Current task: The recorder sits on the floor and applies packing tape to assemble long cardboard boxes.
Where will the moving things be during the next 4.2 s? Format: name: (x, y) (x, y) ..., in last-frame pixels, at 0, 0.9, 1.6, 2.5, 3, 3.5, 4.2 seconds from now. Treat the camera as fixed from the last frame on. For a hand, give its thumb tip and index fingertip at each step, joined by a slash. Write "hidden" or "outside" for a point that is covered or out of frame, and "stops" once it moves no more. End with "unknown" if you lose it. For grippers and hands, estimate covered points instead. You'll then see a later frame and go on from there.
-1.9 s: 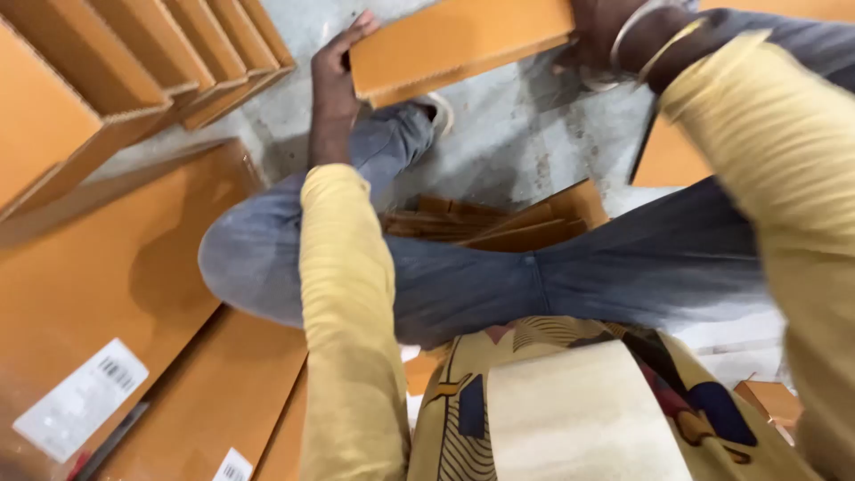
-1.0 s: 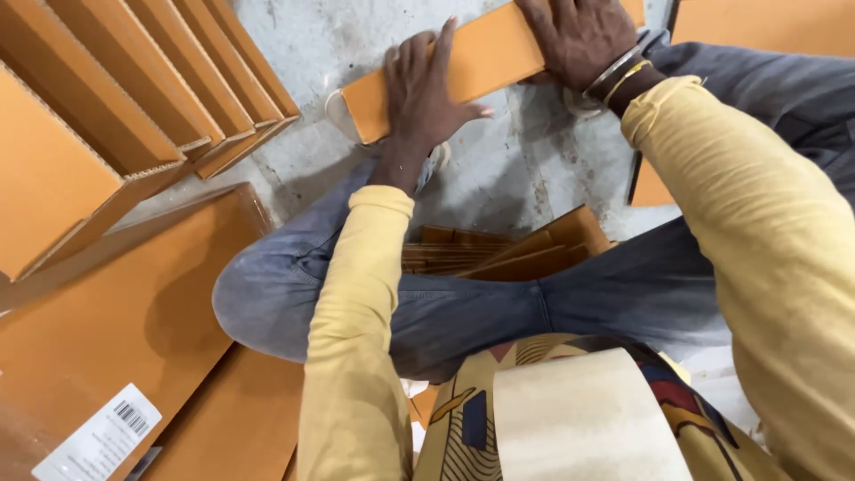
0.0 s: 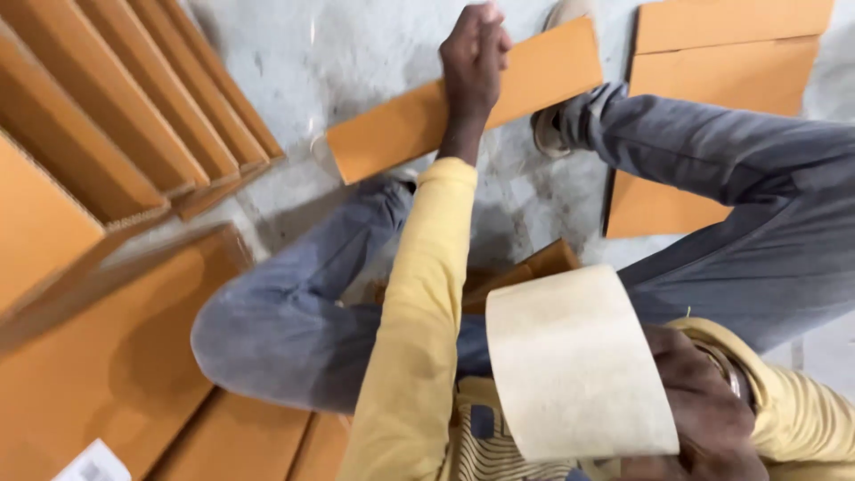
long orange cardboard box: (465, 102) (459, 95) (468, 102) (470, 83) (474, 88) (503, 72) (503, 72)
roll of clear packing tape: (580, 363) (542, 121) (533, 115) (532, 110) (531, 143) (530, 157) (530, 170)
left hand: (494, 3)/(502, 18) (503, 0)/(510, 14) (491, 36)/(463, 31) (491, 49)/(500, 33) (495, 112)/(509, 28) (576, 137)/(581, 107) (564, 127)/(560, 124)
right hand: (623, 423)/(638, 397) (537, 89)/(569, 41) (544, 68)/(566, 63) (549, 64)/(567, 55) (539, 120)/(536, 119) (527, 128)/(526, 118) (546, 133)/(558, 116)

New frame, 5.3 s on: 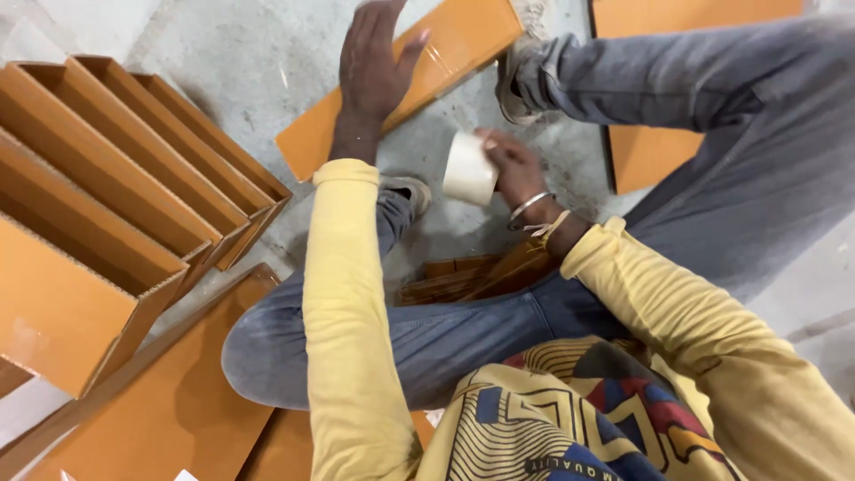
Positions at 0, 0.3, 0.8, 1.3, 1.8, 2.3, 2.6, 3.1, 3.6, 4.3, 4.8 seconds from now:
long orange cardboard box: (401, 77) (396, 82) (393, 93) (381, 93) (381, 93) (402, 71) (411, 81) (401, 73) (363, 67) (362, 81) (351, 92)
roll of clear packing tape: (472, 168) (469, 104) (456, 153) (367, 202) (336, 221) (347, 199) (364, 201) (359, 195) (382, 173) hidden hidden
left hand: (430, 37)/(409, 9) (421, 46)/(402, 33) (382, 53)/(363, 35) (338, 171)/(340, 160) (274, 66)/(261, 58) (315, 87)/(289, 70) (322, 101)/(286, 87) (325, 90)/(342, 97) (321, 136)/(302, 114) (395, 160)/(350, 121) (398, 153)/(395, 131)
right hand: (487, 146)/(477, 136) (495, 88)/(495, 71) (450, 121)/(453, 128) (347, 196)/(360, 125) (325, 224)/(318, 169) (333, 193)/(339, 179) (345, 167)/(353, 165) (348, 174)/(355, 164) (370, 150)/(371, 135) (383, 139)/(388, 129) (406, 150)/(398, 123)

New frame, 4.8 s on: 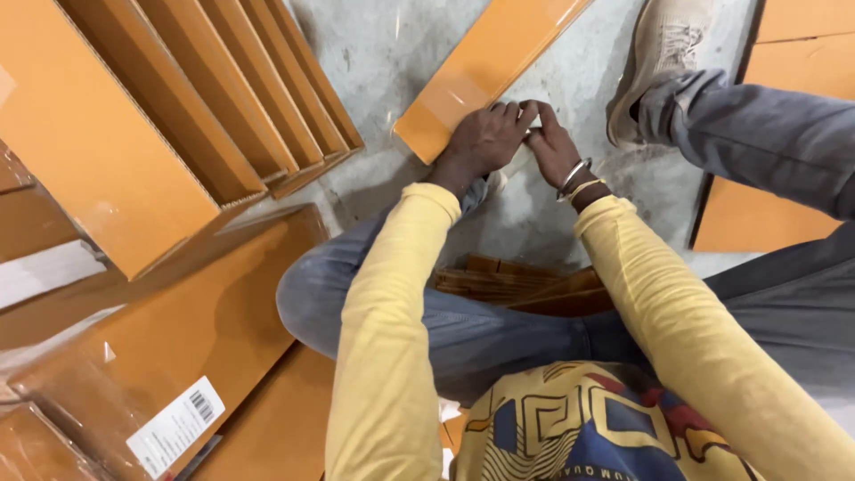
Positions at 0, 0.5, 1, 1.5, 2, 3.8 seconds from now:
long orange cardboard box: (494, 60) (494, 60) (494, 60) (486, 61) (470, 44) hidden
roll of clear packing tape: hidden (525, 181) (529, 175) (558, 206) (512, 153) (542, 200)
left hand: (520, 136)/(526, 114) (515, 127)/(513, 128) (517, 125)/(517, 128) (500, 124)/(505, 114) (444, 32)/outside unknown
right hand: (525, 137)/(526, 109) (521, 139)/(522, 140) (521, 149)/(523, 151) (523, 215)/(535, 208) (522, 138)/(521, 116) (539, 244)/(503, 209)

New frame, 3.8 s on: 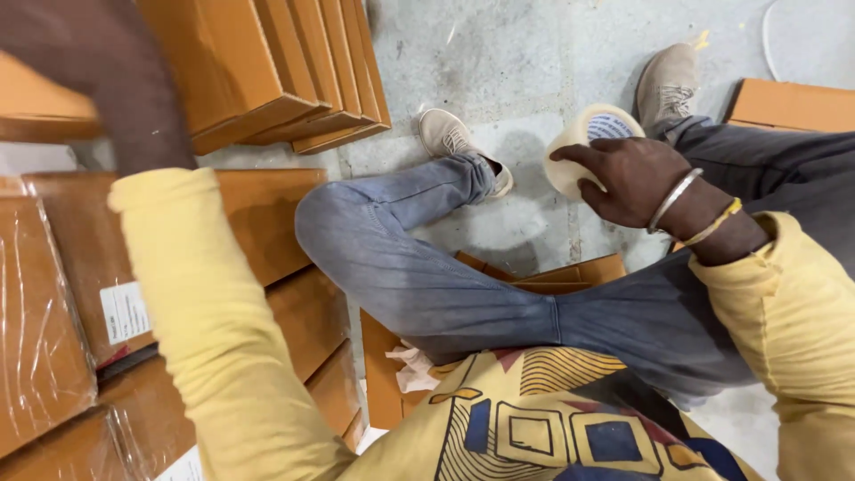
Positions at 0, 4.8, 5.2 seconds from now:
roll of clear packing tape: (593, 150) (563, 433) (563, 433)
shorter orange cardboard box: (799, 110) (564, 71) (572, 83)
right hand: (580, 189)/(556, 154) (629, 112)/(651, 56) (620, 95)/(632, 74)

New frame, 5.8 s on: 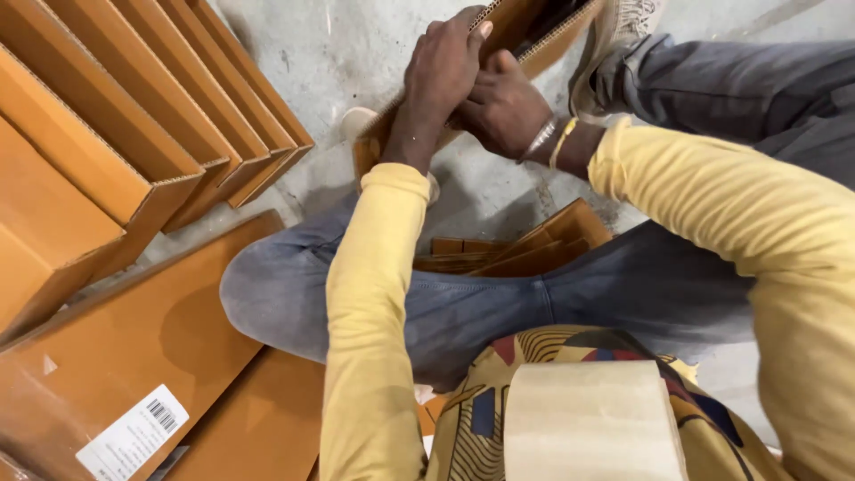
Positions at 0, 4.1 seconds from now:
shorter orange cardboard box: (481, 73) (448, 84)
left hand: (472, 13)/(467, 11) (386, 95)/(356, 84)
right hand: (457, 109)/(462, 101) (509, 59)/(531, 48)

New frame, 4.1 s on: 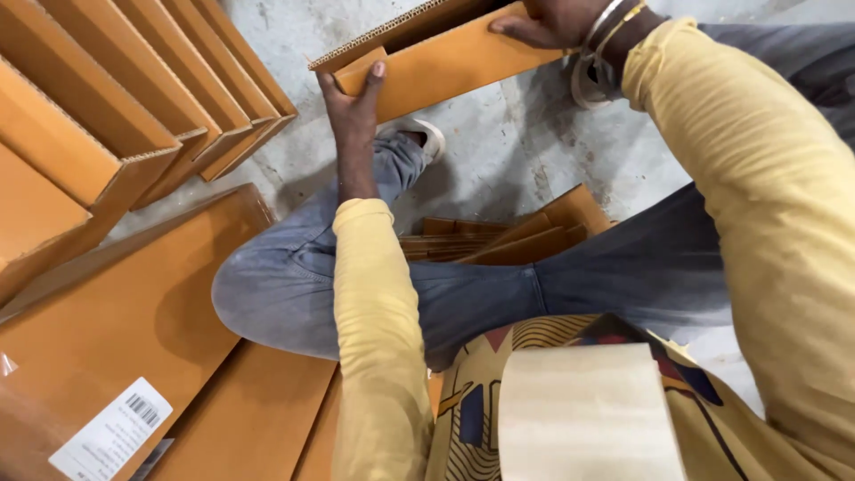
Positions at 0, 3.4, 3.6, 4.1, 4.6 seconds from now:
shorter orange cardboard box: (448, 56) (463, 50) (463, 45) (459, 54) (471, 67)
left hand: (381, 65)/(348, 52) (463, 85)/(439, 13) (479, 90)/(444, 5) outside outside

